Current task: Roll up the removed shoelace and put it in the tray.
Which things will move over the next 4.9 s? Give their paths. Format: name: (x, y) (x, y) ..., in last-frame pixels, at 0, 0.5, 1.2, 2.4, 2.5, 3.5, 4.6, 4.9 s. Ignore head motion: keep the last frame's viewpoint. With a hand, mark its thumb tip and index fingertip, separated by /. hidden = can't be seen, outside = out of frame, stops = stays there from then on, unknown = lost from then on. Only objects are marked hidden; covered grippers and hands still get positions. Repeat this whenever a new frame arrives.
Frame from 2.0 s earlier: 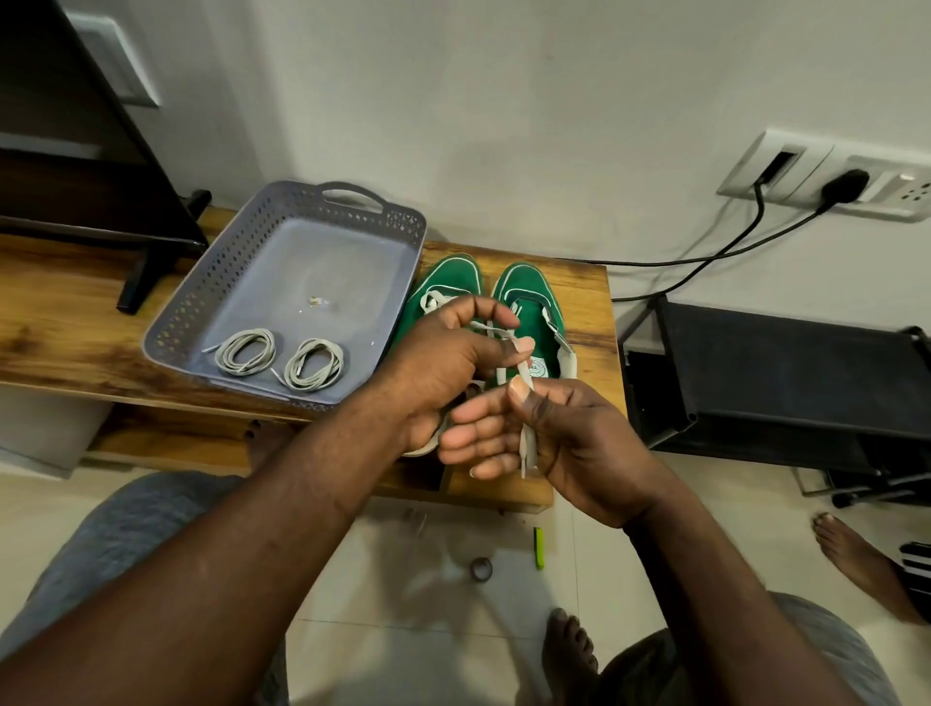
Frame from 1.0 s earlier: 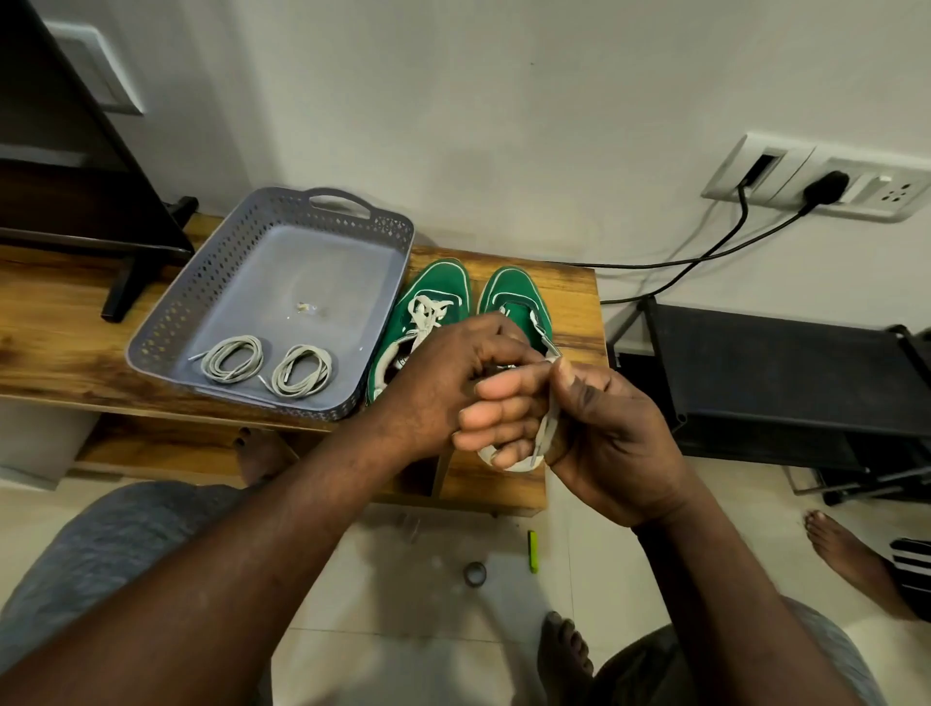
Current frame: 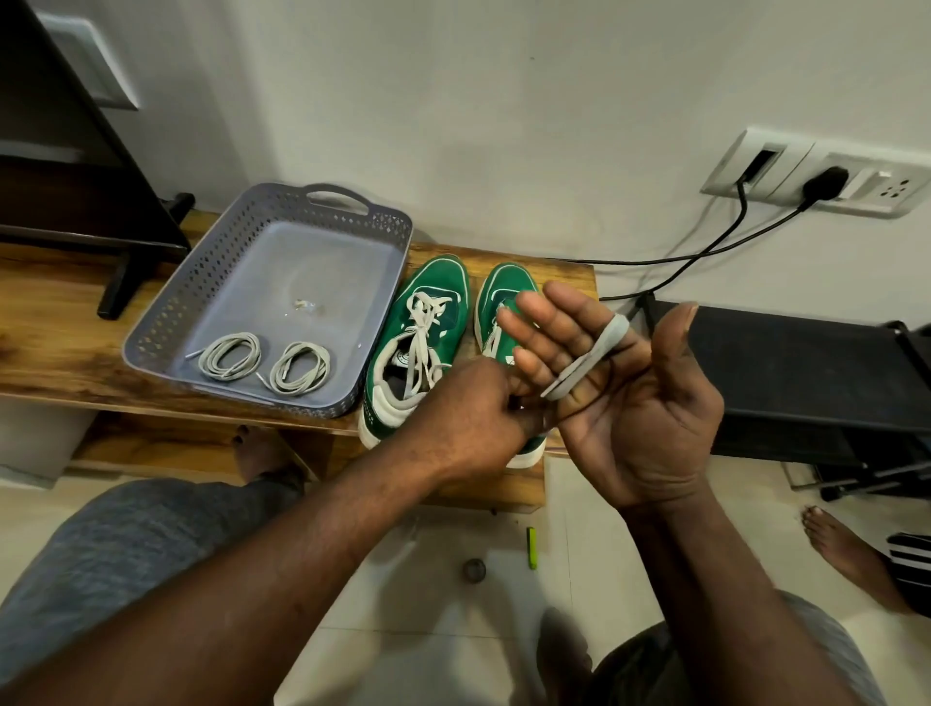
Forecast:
loose white shoelace: (588, 360) (575, 363) (536, 390) (539, 381) (538, 382) (522, 396) (543, 409) (528, 415)
left hand: (552, 413)/(551, 413) (525, 411)/(538, 443) (476, 429)/(497, 433) (511, 355)/(493, 386) (508, 348)/(493, 392) (471, 339)/(453, 322) (518, 353)/(513, 329) (523, 348)/(521, 321)
right hand: (665, 298)/(531, 289) (614, 313)/(543, 302) (529, 428)/(491, 370) (528, 399)/(520, 383) (525, 399)/(521, 390) (506, 394)/(458, 438) (525, 387)/(468, 441) (510, 399)/(455, 452)

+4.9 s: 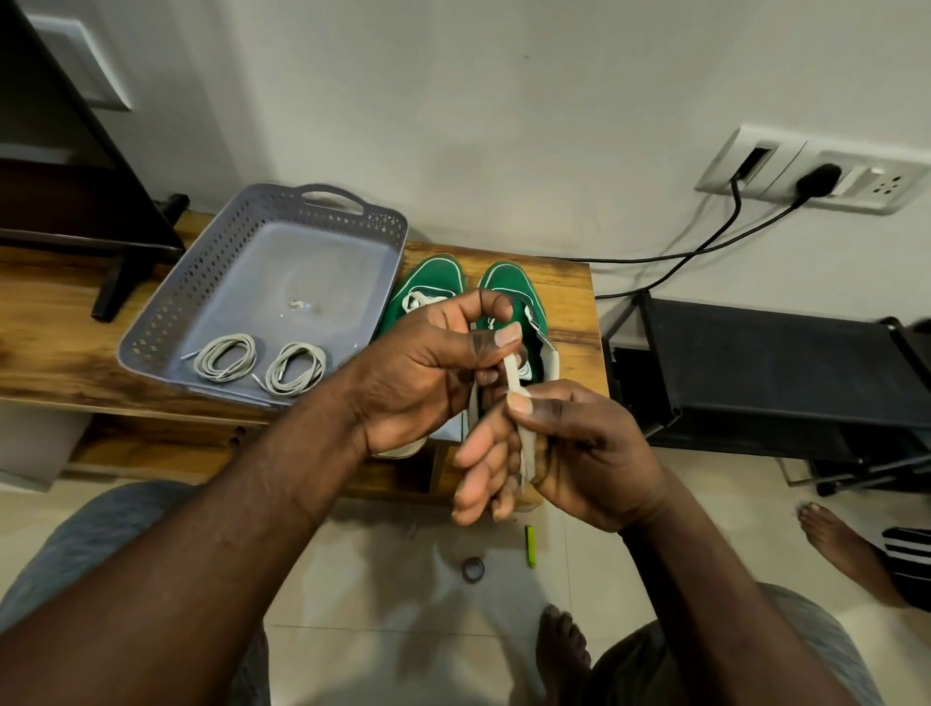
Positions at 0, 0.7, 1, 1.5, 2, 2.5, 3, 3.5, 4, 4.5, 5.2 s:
loose white shoelace: (522, 415) (596, 379) (593, 387) (584, 389) (583, 373) (617, 341) (563, 349) (488, 402) (557, 391) (573, 381) (573, 352)
left hand: (516, 348)/(515, 321) (529, 366)/(545, 352) (529, 362)/(545, 346) (545, 347)/(538, 342) (525, 383)/(531, 396) (555, 431)/(562, 451) (507, 365)/(529, 380) (460, 308)/(491, 301) (483, 397)/(531, 395) (509, 375)/(546, 353) (521, 369)/(531, 394)
right hand: (503, 398)/(449, 452) (584, 350)/(531, 382) (575, 353)/(521, 384) (568, 348)/(511, 378) (611, 311)/(516, 328) (706, 290)/(580, 270) (548, 352)/(520, 331) (477, 415)/(442, 447) (556, 341)/(486, 368) (579, 325)/(505, 338) (656, 296)/(541, 297)

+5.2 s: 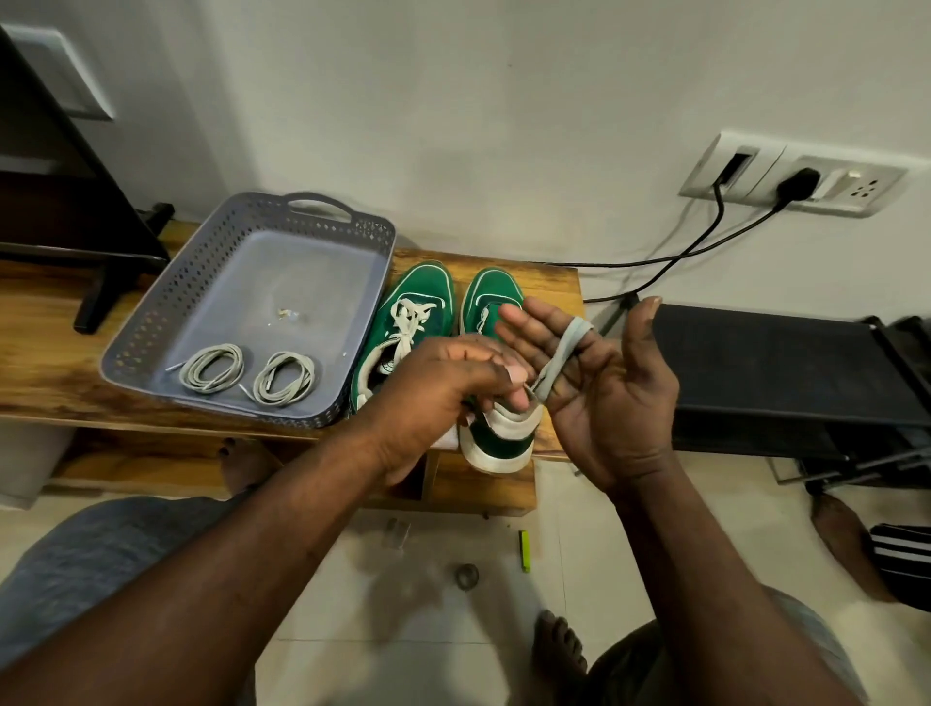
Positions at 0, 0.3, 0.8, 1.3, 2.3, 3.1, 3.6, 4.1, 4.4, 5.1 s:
loose white shoelace: (560, 358) (528, 370) (510, 404) (507, 430) (521, 436) (521, 413) (516, 410) (522, 405) (528, 409) (530, 406)
left hand: (509, 375)/(519, 400) (514, 360)/(525, 367) (507, 378)/(515, 356) (496, 397)/(516, 377) (499, 385)/(505, 382) (508, 363)/(498, 375) (498, 365)/(501, 374) (507, 356)/(491, 388) (510, 365)/(492, 389) (509, 358)/(503, 367)
right hand: (640, 301)/(528, 303) (600, 311)/(487, 326) (575, 316)/(450, 353) (546, 325)/(435, 432) (499, 371)/(438, 447) (495, 379)/(459, 395) (489, 377)/(468, 398) (527, 331)/(467, 390) (512, 363)/(468, 397) (527, 359)/(465, 392)

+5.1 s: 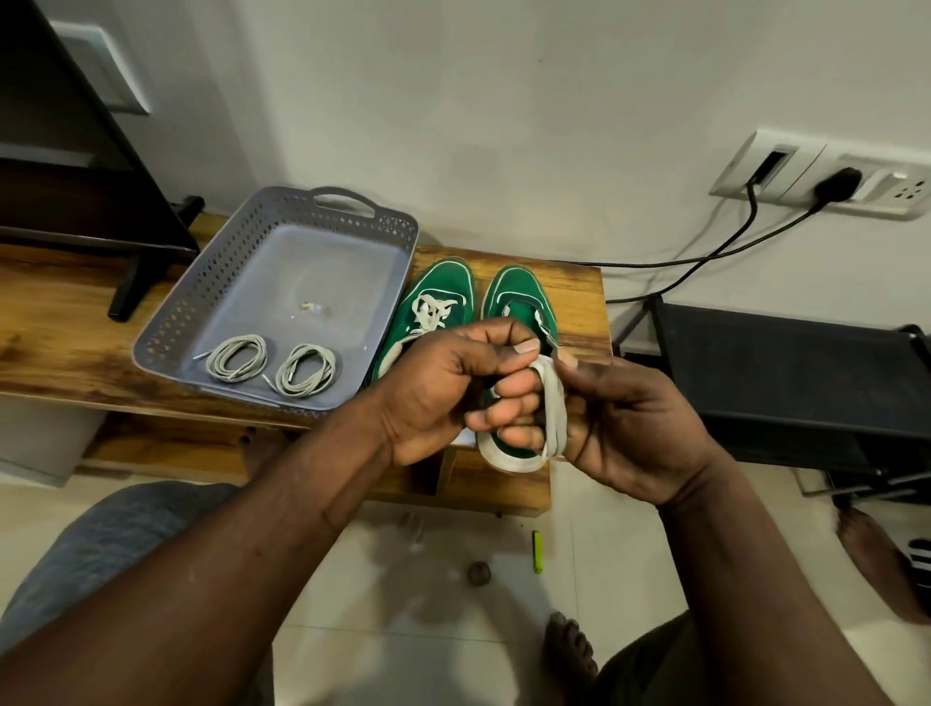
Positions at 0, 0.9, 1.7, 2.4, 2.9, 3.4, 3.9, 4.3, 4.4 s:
loose white shoelace: (553, 406) (553, 393) (552, 379) (538, 364) (524, 385) (519, 376) (492, 365) stops
left hand: (532, 356)/(526, 365) (536, 349)/(535, 371) (535, 338)/(537, 360) (537, 343)/(548, 361) (523, 334)/(528, 350) (515, 333)/(528, 344) (484, 319)/(489, 338) stops
right hand: (551, 358)/(488, 390) (556, 353)/(513, 380) (567, 347)/(525, 369) (561, 337)/(529, 369) (545, 338)/(511, 362) (556, 333)/(515, 349) (536, 348)/(498, 370) (539, 353)/(520, 342) (536, 356)/(516, 352)

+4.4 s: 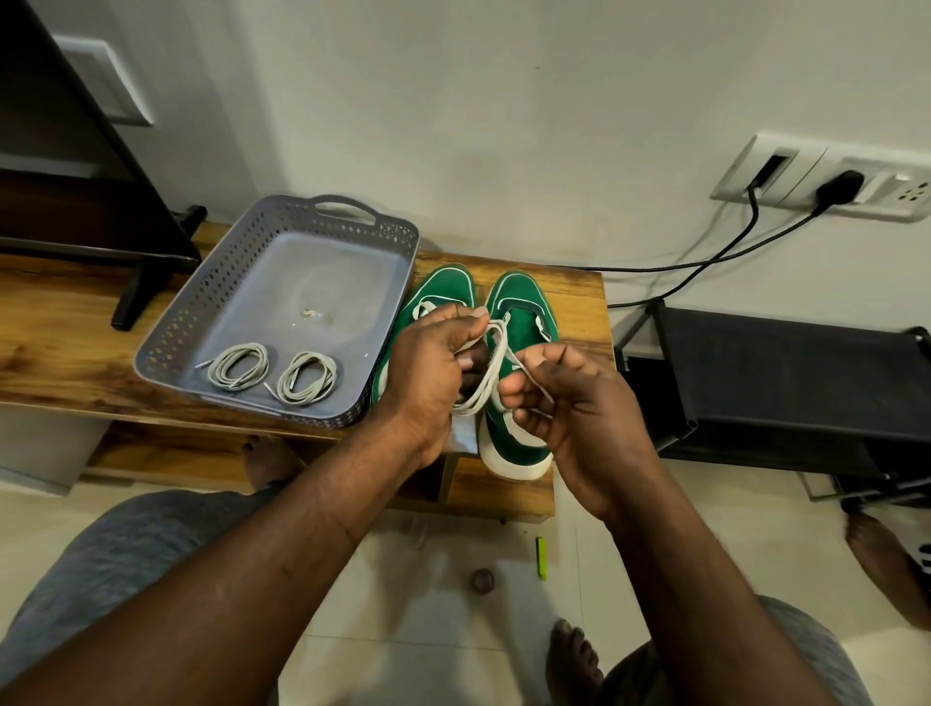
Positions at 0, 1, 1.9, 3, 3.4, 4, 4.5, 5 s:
loose white shoelace: (489, 367) (494, 372) (476, 372) (331, 270) (312, 254) (316, 256) (301, 252) (294, 258)
left hand: (482, 320)/(487, 342) (495, 326)/(503, 342) (465, 338)/(466, 318) (284, 258)/(292, 243) (275, 245)/(287, 232) (286, 249)/(292, 240) (274, 263)/(284, 239) (362, 346)/(368, 318)
right hand: (536, 363)/(516, 360) (496, 374)/(501, 359) (486, 362)/(499, 356) (319, 247)/(315, 259) (303, 240)/(300, 252) (307, 255)/(309, 263) (323, 264)/(328, 256) (387, 340)/(366, 324)

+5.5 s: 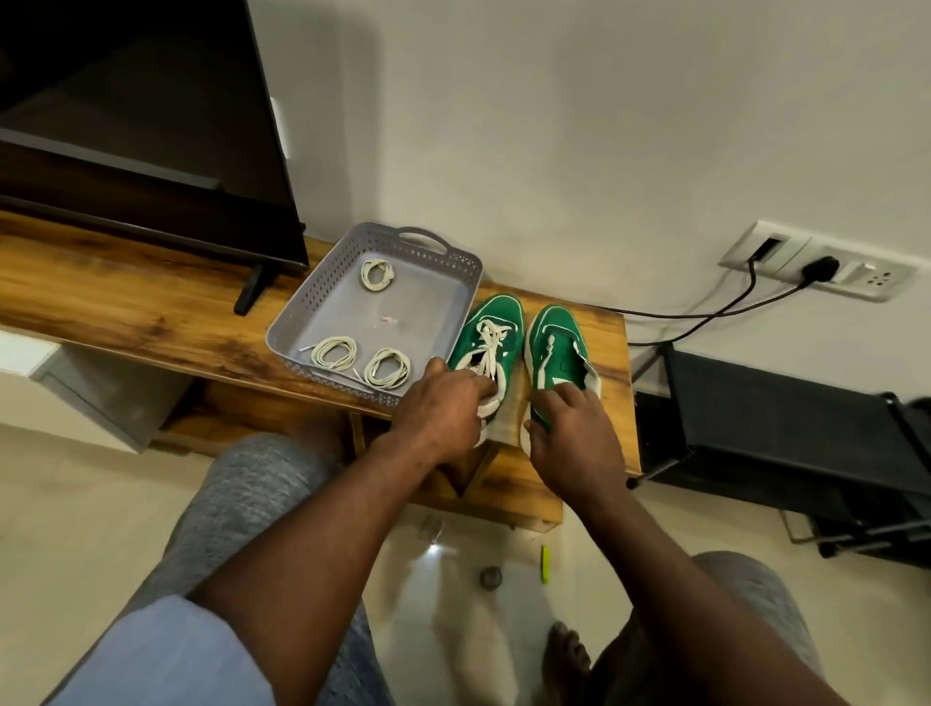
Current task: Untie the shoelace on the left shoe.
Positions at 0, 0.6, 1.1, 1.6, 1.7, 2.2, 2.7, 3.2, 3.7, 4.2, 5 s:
green sneaker with white laces: (486, 357) (491, 357) (500, 361) (500, 369) (500, 373) (499, 376) (502, 374) (501, 377) (505, 378) (503, 381) (506, 387)
green sneaker without laces: (561, 371) (566, 370) (586, 371) (591, 356) (594, 344) stops
left hand: (474, 414)/(498, 378) (510, 410)/(515, 384) (531, 417)/(533, 386) (515, 372)/(522, 360) (495, 349)/(506, 341) (504, 360)/(511, 332) (500, 362)/(514, 326) (502, 357)/(513, 327) (510, 359)/(520, 331) (512, 306)/(526, 303) (511, 357)/(528, 316)
right hand: (532, 424)/(533, 395) (546, 422)/(556, 397) (577, 420)/(585, 395) (564, 385)/(585, 368) (553, 370)/(565, 354) (513, 360)/(524, 351) (556, 314)/(556, 315) (521, 358)/(532, 342) (539, 334)/(565, 292) (518, 354)/(528, 305) (539, 338)/(539, 317)

